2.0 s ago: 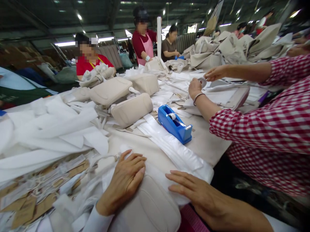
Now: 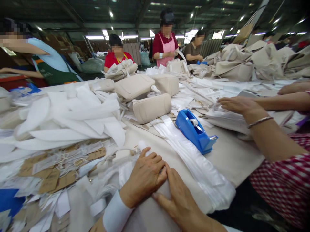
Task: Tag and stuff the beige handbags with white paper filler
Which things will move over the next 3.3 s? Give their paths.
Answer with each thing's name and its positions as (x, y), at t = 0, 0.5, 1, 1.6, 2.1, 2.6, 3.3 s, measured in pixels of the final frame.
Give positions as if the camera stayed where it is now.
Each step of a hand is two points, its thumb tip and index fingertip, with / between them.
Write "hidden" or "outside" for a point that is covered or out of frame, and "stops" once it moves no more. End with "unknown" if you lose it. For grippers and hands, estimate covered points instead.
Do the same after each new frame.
beige handbag: (148, 213) (161, 203) (140, 231) outside outside outside outside
left hand: (166, 168)/(164, 172) (177, 173)/(172, 173) (186, 178)/(185, 166) (25, 218)/(33, 199) outside outside outside
right hand: (156, 197)/(163, 169) (169, 185)/(175, 162) (83, 228)/(31, 224) outside outside outside outside

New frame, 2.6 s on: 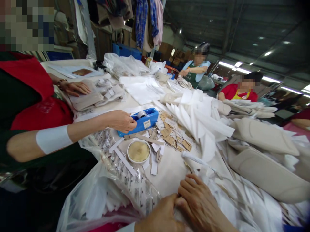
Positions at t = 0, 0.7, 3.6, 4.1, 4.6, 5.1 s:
beige handbag: (189, 222) outside hidden outside outside outside
white paper filler strip: hidden hidden (248, 121) (146, 207) (162, 217) (158, 231)
left hand: outside/(189, 211) outside/(171, 226) (229, 123)/(241, 112) (162, 197)/(168, 171) (174, 211)/(185, 186) (192, 201)/(200, 190)
right hand: (177, 194)/(180, 202) (181, 194)/(186, 206) (170, 187)/(175, 192) (184, 198)/(187, 211) (188, 201)/(189, 213) (186, 198)/(185, 207)

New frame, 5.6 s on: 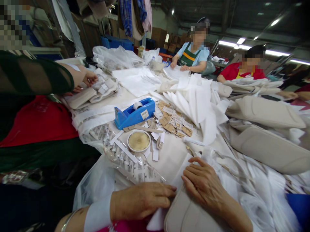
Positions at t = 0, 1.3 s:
left hand: (164, 207)/(181, 217) (176, 189)/(182, 182)
right hand: (183, 176)/(188, 188) (185, 180)/(180, 181)

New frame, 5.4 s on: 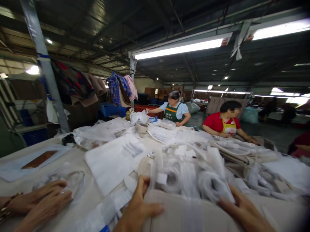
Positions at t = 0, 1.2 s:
beige handbag: (186, 206) (164, 146)
left hand: (163, 208)/(156, 184) (157, 141)/(155, 140)
right hand: (219, 198)/(218, 181) (176, 145)/(175, 142)

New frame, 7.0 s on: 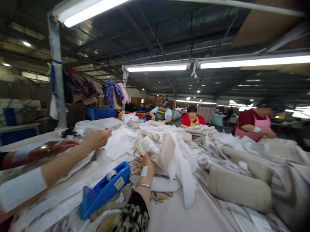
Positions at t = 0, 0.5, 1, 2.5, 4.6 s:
beige handbag: (279, 153) (279, 153) (279, 153) outside outside

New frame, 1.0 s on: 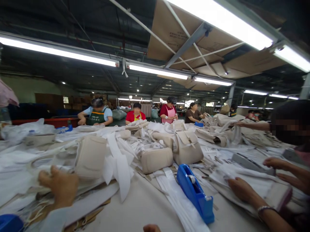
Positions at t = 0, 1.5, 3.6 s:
beige handbag: (187, 148) (188, 151) outside

